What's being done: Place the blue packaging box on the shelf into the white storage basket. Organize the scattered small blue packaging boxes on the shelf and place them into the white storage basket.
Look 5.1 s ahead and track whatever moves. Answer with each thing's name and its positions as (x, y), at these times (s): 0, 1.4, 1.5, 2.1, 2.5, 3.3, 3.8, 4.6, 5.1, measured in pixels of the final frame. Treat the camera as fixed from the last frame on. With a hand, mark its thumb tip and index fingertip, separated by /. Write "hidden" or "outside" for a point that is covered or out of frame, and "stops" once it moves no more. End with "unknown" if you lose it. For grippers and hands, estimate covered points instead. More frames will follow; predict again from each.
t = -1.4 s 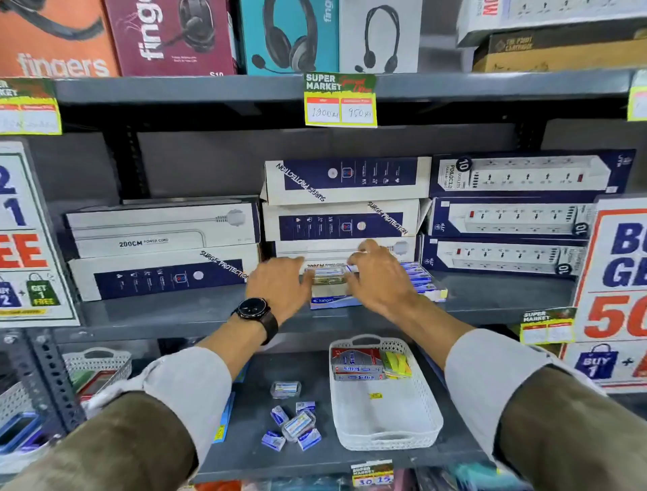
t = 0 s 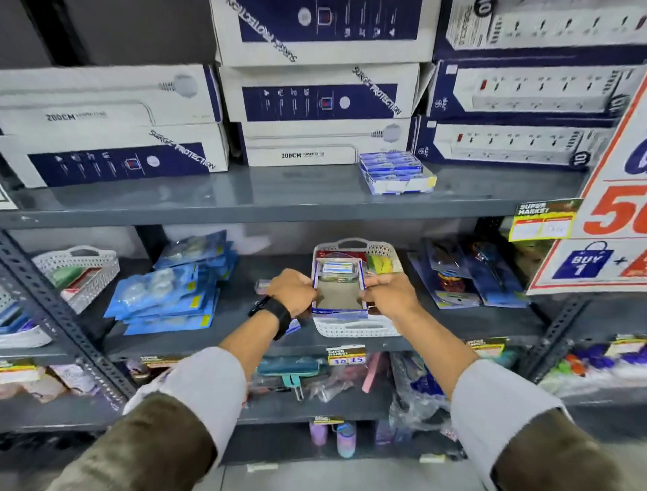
open shallow cardboard display box: (339, 286) (338, 304) stops
display box full of blue packs: (395, 172) (395, 172) (395, 172) (395, 170) (397, 167) (382, 281) (378, 299) stops
left hand: (320, 299)/(316, 304) (344, 219)/(349, 200) (356, 186)/(359, 169) (386, 172)/(364, 177) (388, 173)/(374, 175) (375, 281)/(364, 284) (373, 306)/(356, 302) (245, 320)/(242, 306) (248, 321)/(245, 305)
right hand: (357, 297)/(359, 288) (396, 224)/(392, 207) (409, 185)/(403, 165) (401, 172)/(424, 167) (409, 172)/(415, 157) (407, 284)/(398, 274) (403, 296)/(403, 291) (311, 316)/(296, 300) (292, 311)/(277, 311)

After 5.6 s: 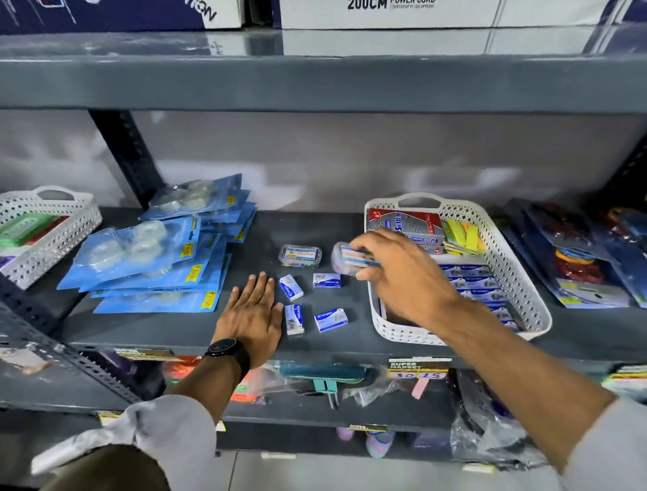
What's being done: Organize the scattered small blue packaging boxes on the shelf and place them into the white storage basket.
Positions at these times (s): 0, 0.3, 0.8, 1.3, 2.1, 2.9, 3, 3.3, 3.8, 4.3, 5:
small clear plastic case with label: (353, 259) (404, 290) (397, 291) (405, 289) stops
small clear plastic case with label: (300, 255) (300, 255) (300, 255) (287, 257) (396, 274) (411, 306) (413, 310) stops
small blue and white box: (327, 280) (327, 280) (327, 280) (327, 280) (327, 280) (327, 280) (318, 282) (320, 284) (400, 269) (457, 307) hidden
right hand: (364, 272)/(354, 250) (413, 302)/(403, 276) (406, 301)/(399, 280) (297, 260)/(278, 244) (405, 293)/(377, 264) (338, 277)/(316, 267) (336, 277)/(316, 274) (337, 280)/(320, 274) (421, 278)/(395, 260) (480, 311)/(460, 309) (283, 280)/(285, 272)

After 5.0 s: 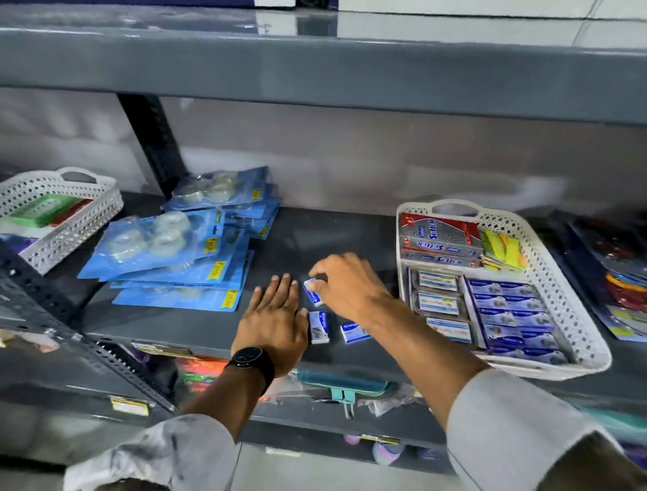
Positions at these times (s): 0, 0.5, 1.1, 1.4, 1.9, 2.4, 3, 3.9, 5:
small blue and white box: (313, 292) (326, 281) (499, 336) (502, 340) hidden hidden hidden hidden hidden
small blue and white box: (318, 327) (318, 327) (318, 327) (318, 327) (318, 327) (322, 324) (536, 326) (532, 337) hidden
left hand: (301, 309)/(292, 280) (300, 310)/(292, 282) (302, 310)/(292, 282) (301, 308)/(291, 281) (301, 309)/(291, 281) (301, 309)/(292, 281) (333, 299)/(326, 271) stops
right hand: (311, 285)/(313, 276) (339, 290)/(331, 270) (531, 345)/(507, 337) (534, 347)/(510, 346) (411, 296)/(395, 290) (319, 337)/(318, 321) (530, 328)/(548, 318) (561, 345)/(550, 330) (373, 333)/(363, 318)

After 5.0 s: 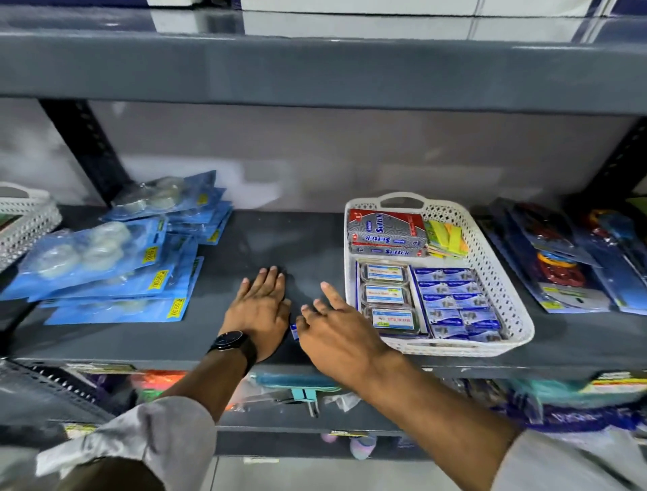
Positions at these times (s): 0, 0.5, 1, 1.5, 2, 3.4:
small blue and white box: (296, 330) (331, 299) (414, 313) (485, 325) hidden hidden
left hand: (284, 298)/(279, 271) (283, 297)/(278, 270) (283, 297)/(278, 270) (283, 298)/(277, 272) (383, 276)/(383, 241) (402, 312)/(398, 272)
right hand: (318, 328)/(311, 315) (388, 315)/(354, 291) (525, 316)/(493, 305) (507, 330)/(480, 314) (487, 313)/(455, 272) (435, 318)/(429, 280)

